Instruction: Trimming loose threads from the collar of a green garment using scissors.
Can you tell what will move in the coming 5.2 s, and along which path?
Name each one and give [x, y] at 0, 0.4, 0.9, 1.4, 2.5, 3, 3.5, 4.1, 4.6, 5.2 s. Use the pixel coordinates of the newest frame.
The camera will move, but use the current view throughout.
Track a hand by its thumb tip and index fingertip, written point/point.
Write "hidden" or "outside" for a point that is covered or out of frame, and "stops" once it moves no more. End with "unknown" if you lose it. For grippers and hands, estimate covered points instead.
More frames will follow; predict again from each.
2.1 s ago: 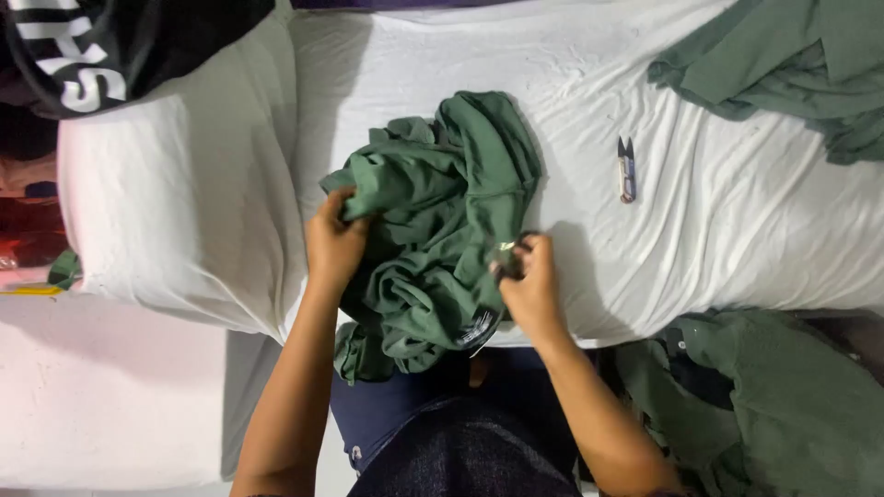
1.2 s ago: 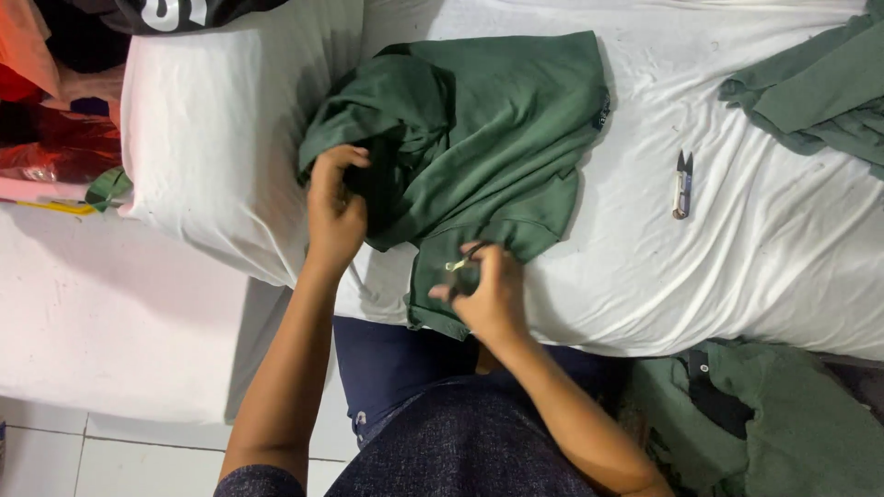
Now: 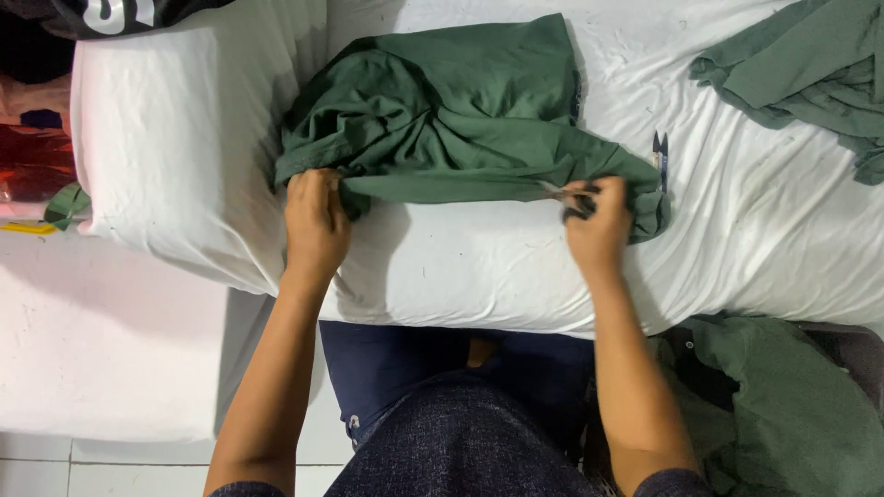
green shirt: [456, 117] [452, 146] [451, 159] [454, 156] [448, 173] [450, 174] [448, 174] [451, 170] stops
black-handled scissors: [569, 195] [660, 195] [642, 234] [599, 234] [549, 255] [552, 250] [614, 272] [616, 244] [612, 251] [550, 291]
left hand: [330, 186]/[338, 190] [339, 193]/[330, 194] [480, 240]/[490, 225] [500, 225]/[496, 218] [498, 257]/[497, 258] [492, 277]/[488, 297] [501, 258]/[500, 255] [488, 240]/[492, 243] [553, 249]/[553, 241] [546, 250]/[548, 246]
right hand: [567, 197]/[585, 185] [625, 196]/[662, 184] [598, 236]/[660, 214] [558, 241]/[585, 233] [511, 261]/[531, 257] [513, 263]/[532, 256] [579, 261]/[602, 260] [584, 243]/[609, 239] [579, 252]/[600, 248] [564, 312]/[535, 340]

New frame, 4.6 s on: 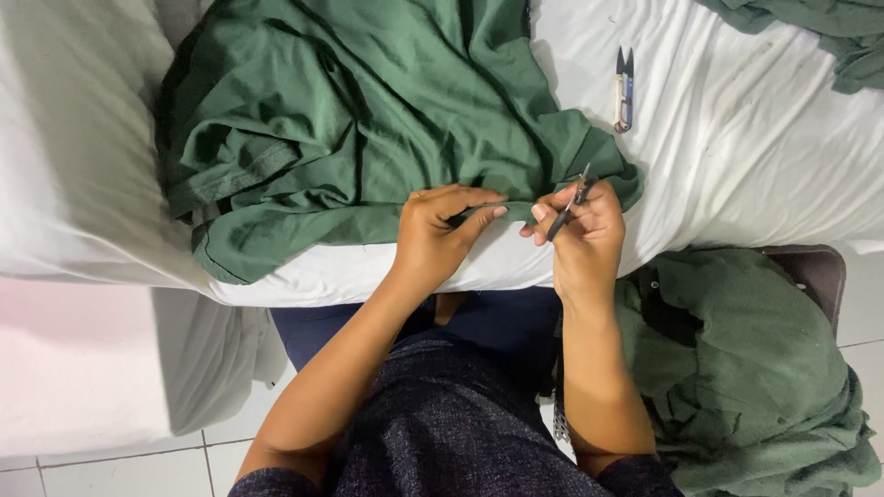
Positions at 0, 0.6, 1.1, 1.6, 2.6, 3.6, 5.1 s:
green shirt: [376, 120] [378, 120] [381, 118] [377, 119] [379, 120] [381, 114] [403, 120]
black-handled scissors: [573, 200] [506, 255] [509, 258] [587, 222] [619, 196] [486, 217] [575, 168]
left hand: [505, 207]/[504, 199] [497, 210]/[499, 205] [491, 211]/[492, 203] [473, 196]/[483, 191] [398, 226]/[399, 228] [397, 236]/[401, 226] [368, 236]/[364, 222]
right hand: [536, 204]/[560, 197] [522, 279]/[493, 310] [528, 280]/[505, 313] [552, 236]/[566, 240] [587, 204]/[591, 198] [464, 231]/[467, 222] [538, 184]/[548, 182]

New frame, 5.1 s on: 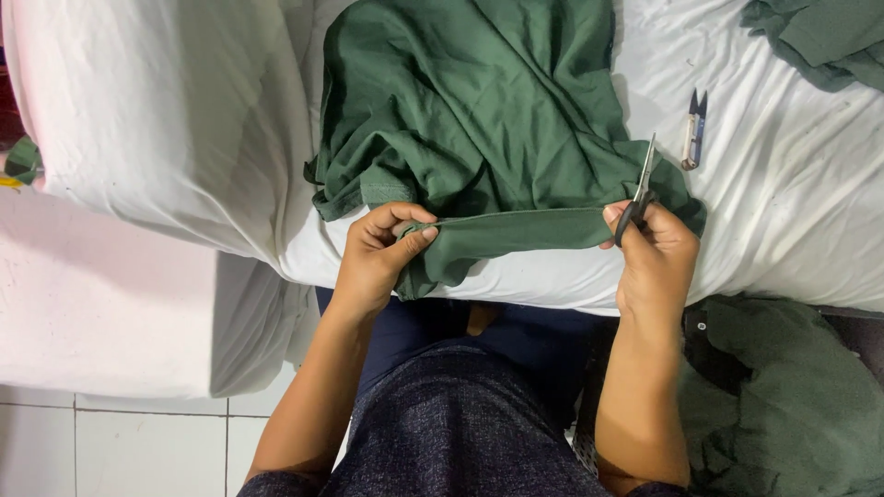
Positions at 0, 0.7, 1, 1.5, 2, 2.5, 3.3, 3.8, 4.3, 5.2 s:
black-handled scissors: [639, 196] [523, 245] [528, 224] [534, 214] [490, 265] [528, 246] [548, 222] [563, 216] [569, 211] [551, 224]
left hand: [434, 233]/[432, 219] [445, 240]/[436, 230] [452, 247]/[445, 232] [455, 236]/[459, 232] [455, 240]/[460, 226] [467, 248]/[472, 236] [460, 258]/[458, 246] [457, 265]/[458, 234] [435, 239]/[446, 228] [483, 252]/[488, 246]
right hand: [600, 207]/[610, 206] [496, 252]/[510, 232] [501, 235]/[509, 229] [514, 229]/[524, 235] [491, 303]/[512, 291] [501, 251]/[517, 246] [519, 243]/[526, 235] [535, 239]/[540, 231] [541, 232]/[546, 226] [524, 248]/[526, 241]

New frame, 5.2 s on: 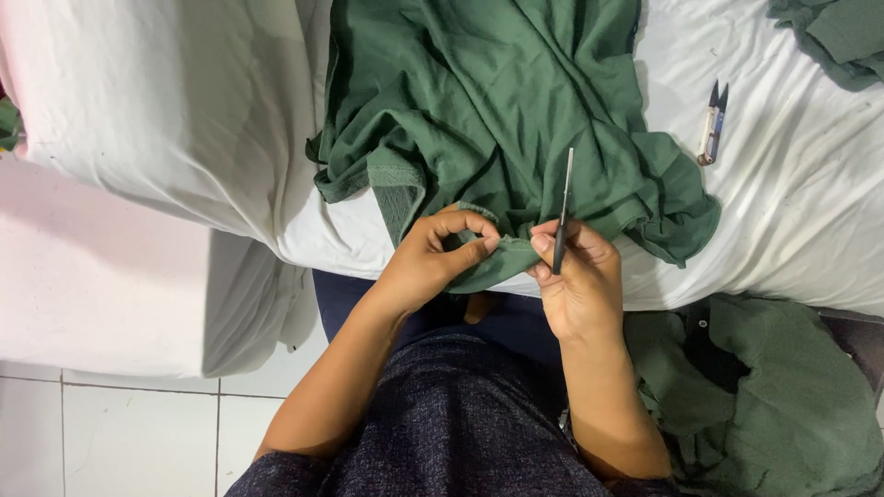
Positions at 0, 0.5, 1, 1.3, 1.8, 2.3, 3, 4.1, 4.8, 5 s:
black-handled scissors: [564, 214] [521, 255] [518, 262] [555, 257] [583, 233] [575, 226] [550, 238] [532, 254] [520, 269] [520, 269]
left hand: [493, 240]/[498, 234] [480, 231]/[480, 231] [483, 236]/[487, 234] [512, 279]/[508, 221] [470, 253]/[474, 197] [475, 246]/[480, 212] [499, 261]/[499, 263] [500, 257]/[496, 248] [483, 246]/[487, 241] [485, 247]/[489, 245]
right hand: [535, 238]/[536, 231] [503, 277]/[540, 276] [520, 285]/[537, 295] [510, 263]/[553, 219] [538, 237]/[572, 228] [540, 236]/[573, 231] [520, 246]/[558, 230] [511, 262]/[547, 250] [524, 288]/[543, 288] [531, 288]/[547, 292]

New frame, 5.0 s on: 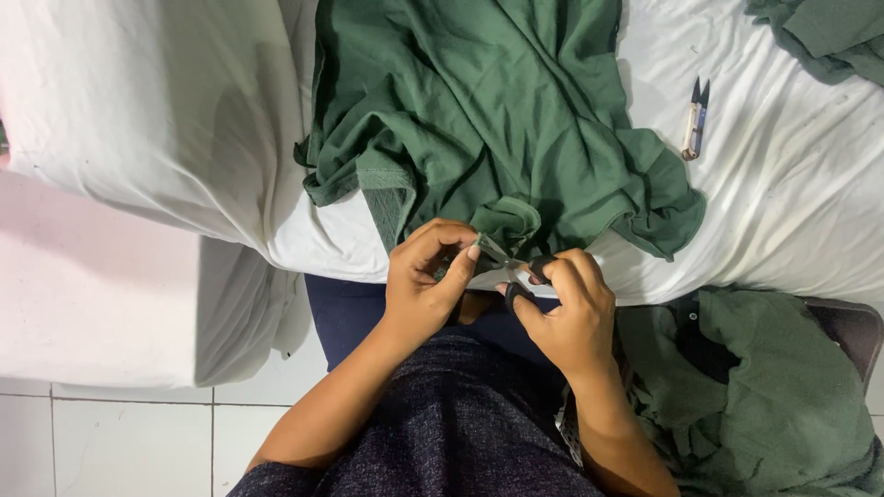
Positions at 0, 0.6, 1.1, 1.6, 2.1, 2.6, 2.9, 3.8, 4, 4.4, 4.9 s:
black-handled scissors: [511, 266] [512, 267] [512, 270] [524, 262] [568, 220] [556, 271] [652, 241] [640, 245] [638, 251] [652, 239] [694, 230]
left hand: [475, 245]/[479, 243] [477, 250]/[481, 250] [474, 249]/[480, 251] [476, 249]/[480, 245] [472, 275]/[472, 263] [528, 256]/[525, 257] [474, 258]/[456, 247] [489, 247]/[481, 215] [529, 254]/[524, 225] [461, 228]/[463, 235] [444, 268]/[444, 229]
right hand: [522, 286]/[538, 289] [529, 278]/[547, 285] [522, 284]/[540, 285] [497, 274]/[519, 255] [539, 231]/[552, 223] [522, 282]/[546, 254] [611, 248]/[631, 235] [601, 248]/[619, 234] [596, 252]/[616, 237] [610, 247]/[624, 233] [641, 246]/[656, 224]

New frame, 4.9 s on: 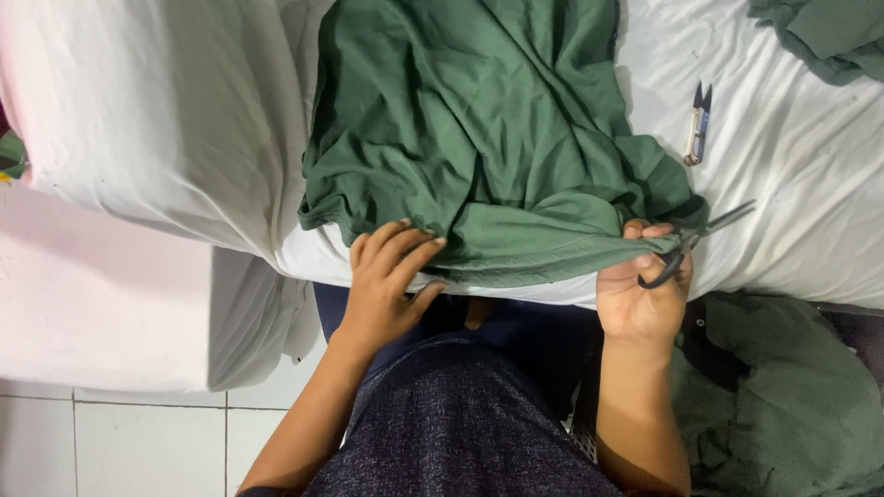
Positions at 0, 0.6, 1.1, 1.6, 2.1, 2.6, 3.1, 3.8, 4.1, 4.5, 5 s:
black-handled scissors: [692, 239] [718, 261] [652, 234] [462, 239] [495, 245] [529, 242] [539, 252] [657, 246] [653, 224] [561, 248] [568, 221]
left hand: [443, 278]/[441, 240] [413, 252]/[403, 268] [397, 233]/[377, 240] [408, 238]/[389, 244] [404, 236]/[390, 235] [405, 234]/[393, 237] [480, 275]/[474, 275] [394, 265]/[403, 255] [433, 243]/[431, 229] [448, 199]/[445, 203] [407, 264]/[396, 266]
right hand: [639, 254]/[655, 232] [662, 269]/[683, 253] [625, 239]/[642, 236] [475, 247]/[480, 236] [482, 253]/[496, 245] [503, 243]/[525, 235] [506, 259]/[537, 248] [611, 244]/[646, 241] [612, 229]/[637, 237] [521, 249]/[530, 239] [531, 226]/[535, 220]

